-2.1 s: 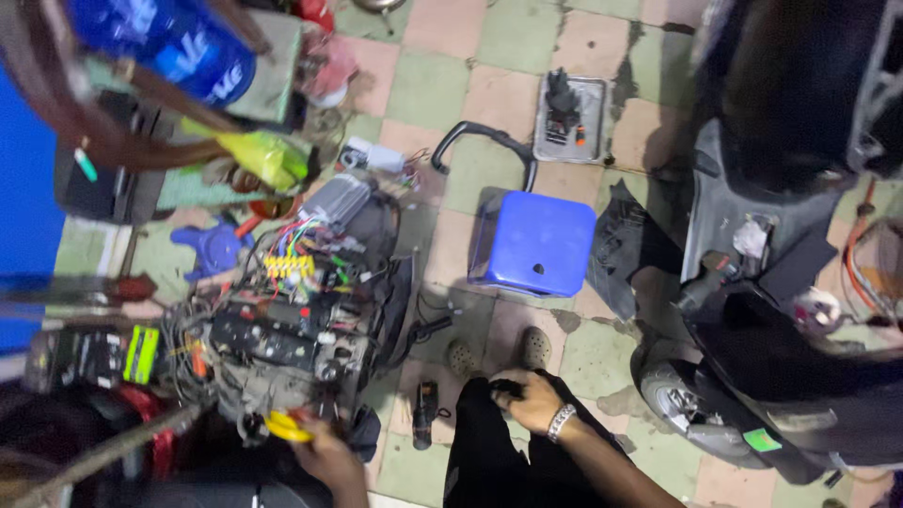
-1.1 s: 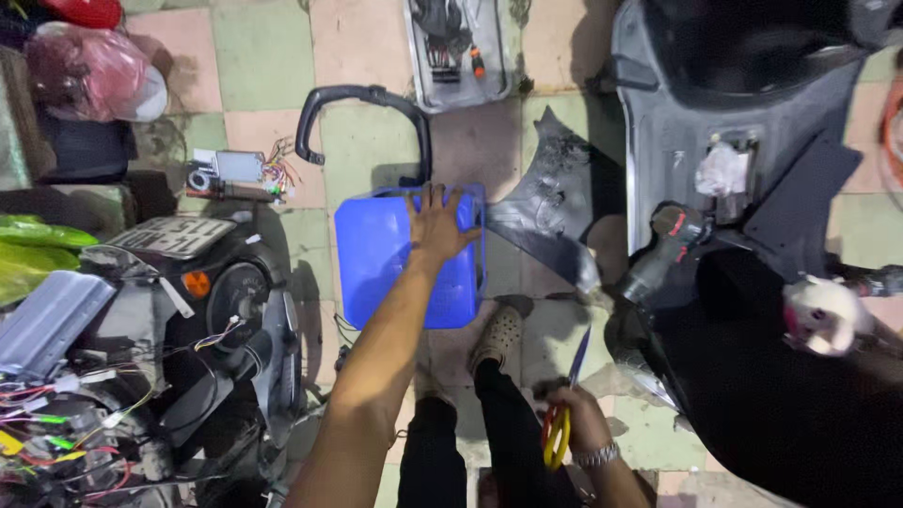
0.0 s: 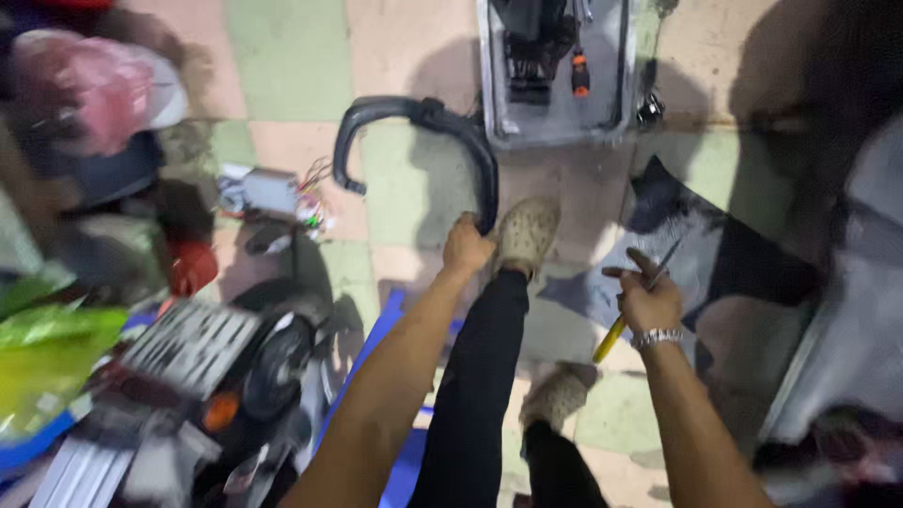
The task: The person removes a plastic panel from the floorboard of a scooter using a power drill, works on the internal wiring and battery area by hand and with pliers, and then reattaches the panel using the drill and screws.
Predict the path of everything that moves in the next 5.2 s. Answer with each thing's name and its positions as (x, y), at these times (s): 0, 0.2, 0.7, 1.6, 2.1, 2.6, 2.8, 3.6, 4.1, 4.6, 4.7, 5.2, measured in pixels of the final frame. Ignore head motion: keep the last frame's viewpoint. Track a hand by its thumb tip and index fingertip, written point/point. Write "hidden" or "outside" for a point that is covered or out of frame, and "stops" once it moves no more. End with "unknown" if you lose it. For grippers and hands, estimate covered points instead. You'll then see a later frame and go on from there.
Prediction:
scissors with yellow and red handles: (632, 310) (609, 215) (518, 157) (507, 213) (589, 373) (650, 352) (632, 334) (588, 326) (578, 402) outside outside hidden
black U-shaped grab rail: (427, 113) (425, 119) (371, 107) stops
metal tray with gloves and tools: (556, 59) (556, 59) (512, 32) (431, 13) stops
black rubber floor mat: (684, 261) (684, 261) (684, 261) (684, 261) (683, 257) (681, 260) (670, 239) (621, 189) (684, 173) stops
left hand: (495, 232)/(475, 223) (499, 175)/(467, 168) (437, 147)/(403, 136) (471, 134)/(478, 140) (599, 274)/(593, 257) (607, 265)/(600, 250) (614, 200)/(609, 189) (523, 168)/(529, 156) (570, 114)/(577, 108) (584, 349)/(569, 344) (567, 383)/(550, 388) outside
right hand: (625, 270)/(628, 249) (617, 162)/(628, 157) (539, 106)/(575, 92) (527, 167)/(535, 165) (608, 339)/(613, 335) (656, 324)/(674, 317) (649, 308)/(663, 293) (595, 306)/(609, 287) (587, 359)/(597, 350) (670, 470)/(621, 464) outside unknown

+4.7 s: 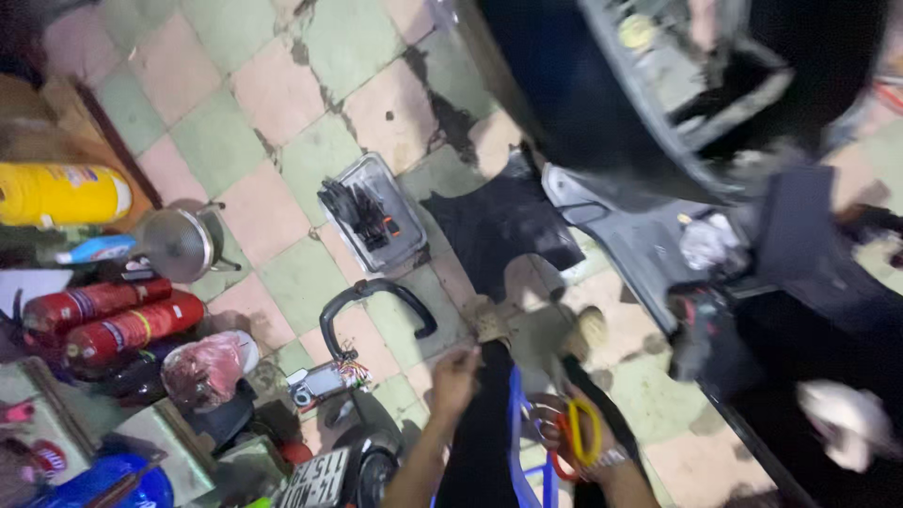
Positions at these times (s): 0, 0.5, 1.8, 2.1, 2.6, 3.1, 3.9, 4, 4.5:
scissors with yellow and red handles: (571, 416) (670, 425) (679, 134) (646, 144) (645, 141) (632, 157) (658, 147) (651, 136) (624, 127)
left hand: (476, 350)/(477, 360) (452, 388)/(456, 390) outside outside stops
right hand: (569, 382)/(536, 398) (676, 438)/(626, 393) (668, 128)/(690, 146) (631, 145)/(658, 162) (630, 142)/(640, 156) (626, 158)/(638, 173) (657, 144)/(677, 151) (652, 135)/(672, 145) (624, 139)/(636, 150)

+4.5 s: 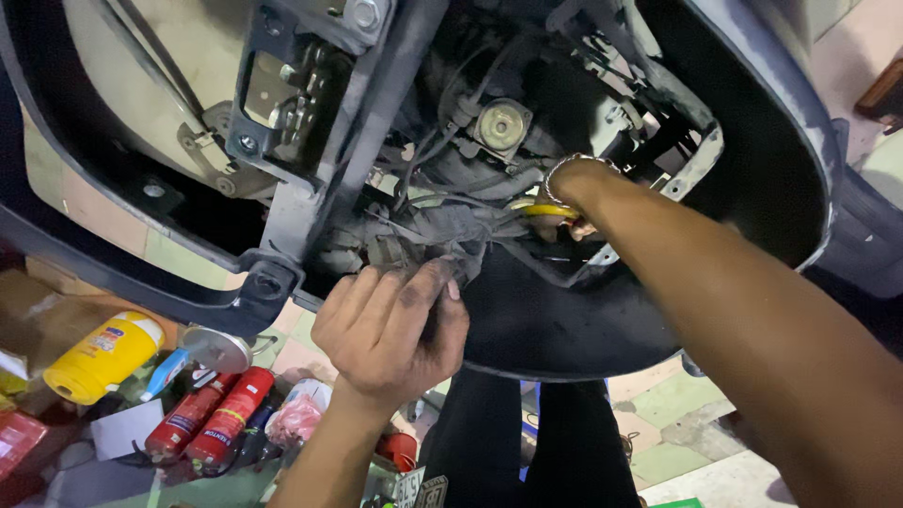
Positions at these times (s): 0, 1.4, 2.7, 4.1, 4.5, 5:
scissors with yellow and red handles: (540, 210) (642, 336) (526, 299) (730, 439) (715, 403) (764, 213)
small grey electronic module with wire: hidden hidden hidden (568, 294) (615, 351) (621, 358)
left hand: (444, 277)/(436, 258) (508, 174)/(509, 157) (432, 218)/(433, 191) (552, 278)/(531, 275) (591, 364)/(589, 344) (619, 394)/(535, 311)
right hand: (542, 233)/(564, 232) (635, 350)/(686, 328) (531, 305)/(542, 285) (702, 440)/(706, 434) (702, 402)/(726, 400) (748, 224)/(782, 215)

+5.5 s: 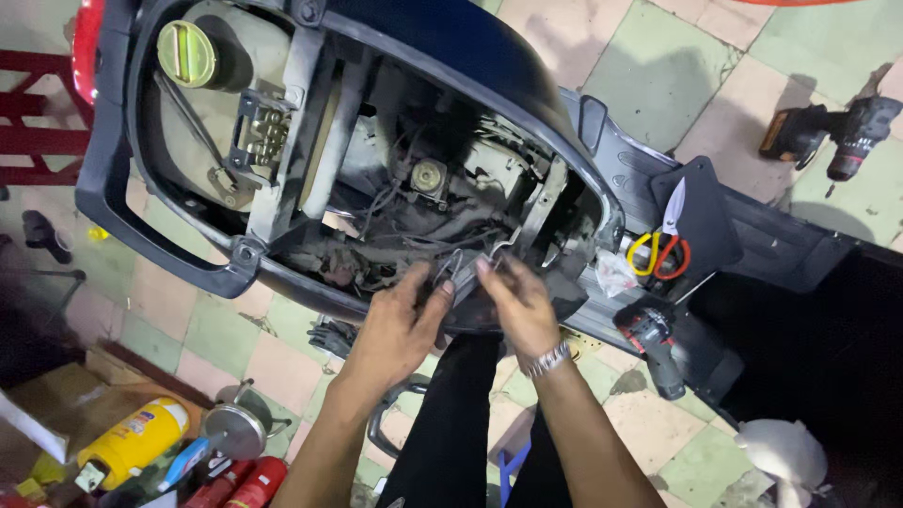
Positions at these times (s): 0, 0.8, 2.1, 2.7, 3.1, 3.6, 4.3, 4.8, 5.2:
small grey electronic module with wire: (459, 279) (429, 300) (415, 281) (263, 374) (303, 507) outside outside outside outside
crumpled white plastic wrap: (614, 272) (614, 272) hidden hidden hidden outside outside outside outside
left hand: (448, 286)/(435, 280) (437, 320)/(411, 270) (400, 243)/(401, 224) (219, 351)/(226, 315) outside outside outside outside outside
right hand: (489, 270)/(498, 256) (449, 278)/(452, 276) (617, 273)/(639, 265) (631, 277)/(643, 267) (324, 409)/(322, 348) outside outside outside outside

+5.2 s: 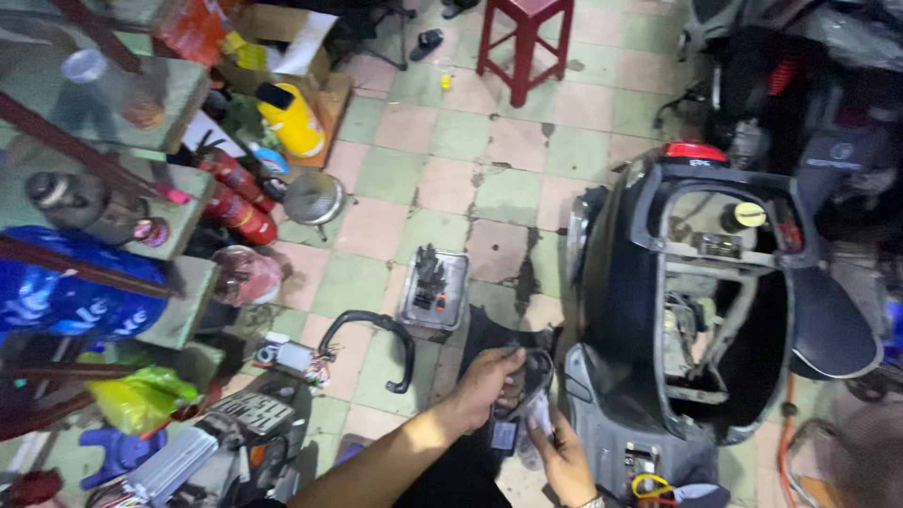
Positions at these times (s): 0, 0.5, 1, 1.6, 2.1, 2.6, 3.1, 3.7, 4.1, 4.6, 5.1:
blue plastic stool: (350, 452) (350, 452) (350, 452) (350, 452) (350, 452) (350, 452) (350, 452) (350, 452) (429, 494) (488, 492) (508, 494)
small grey electronic module with wire: (508, 416) (525, 378) hidden hidden (494, 366) (527, 279) stops
crumpled white plastic wrap: (539, 415) hidden hidden (530, 348) (495, 308) (496, 215) stops
grey and red cordless drill with long bit: hidden hidden hidden hidden hidden hidden (615, 504) outside outside outside outside
left hand: (530, 355)/(524, 372) (524, 339)/(529, 353) (552, 356)/(553, 367) (542, 343)/(538, 338) (505, 315)/(500, 317) (494, 311)/(488, 317) (547, 429)/(546, 432) (517, 494)/(515, 489) (506, 495)/(506, 489) (505, 506)/(506, 500) (610, 495)/(609, 483)
right hand: (537, 426)/(541, 411) (527, 391)/(513, 388) (562, 363)/(553, 375) (540, 339)/(521, 354) (513, 345)/(512, 353) (514, 375)/(506, 384) (591, 490)/outside outside outside outside outside

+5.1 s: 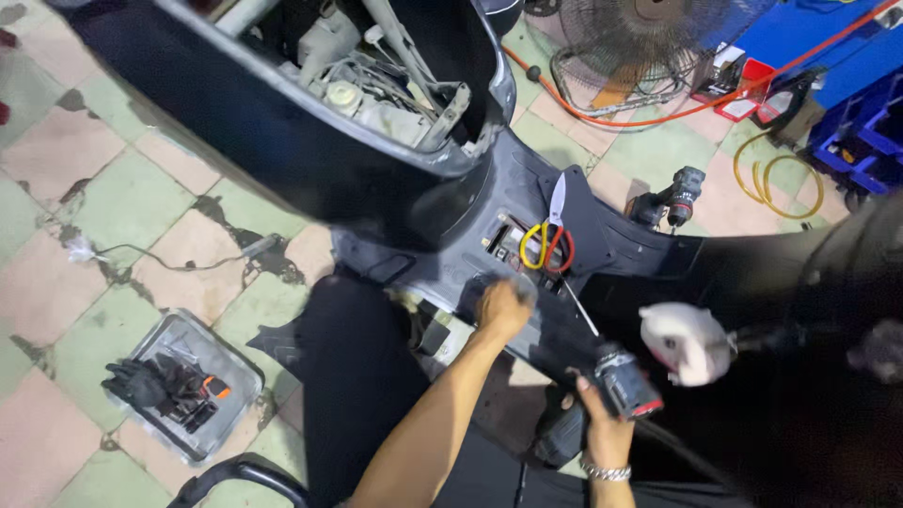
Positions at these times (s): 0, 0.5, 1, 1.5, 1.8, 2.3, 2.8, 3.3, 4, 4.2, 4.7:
scissors with yellow and red handles: (550, 231) (565, 225) (530, 328) stops
blue plastic stool: (485, 426) (497, 406) stops
grey and red cordless drill with long bit: (621, 387) (618, 370) (637, 412) (636, 407) (624, 397) (628, 389) (622, 387) (623, 385) (631, 405) (635, 410) (624, 394)
dark plastic battery cover panel: (578, 219) (578, 219) (578, 219) (578, 219) (577, 219) (543, 257) (542, 258) (544, 255) (530, 250) stops
left hand: (532, 298)/(520, 290) (570, 238)/(549, 209) (531, 339)/(554, 323) (562, 271)/(570, 254) (589, 220)/(605, 214) (513, 275)/(553, 248) (519, 274)/(553, 249) (518, 273)/(553, 240) (528, 262)/(524, 255) (527, 264)/(522, 256) (533, 251)/(526, 217)
right hand: (582, 382)/(590, 374) (579, 365)/(591, 361) (593, 398)/(605, 396) (592, 394)/(606, 387) (586, 389)/(605, 383) (586, 377)/(595, 372) (581, 379)/(592, 374) (581, 376)/(591, 371) (588, 396)/(605, 388) (591, 402)/(612, 392) (582, 388)/(607, 376)

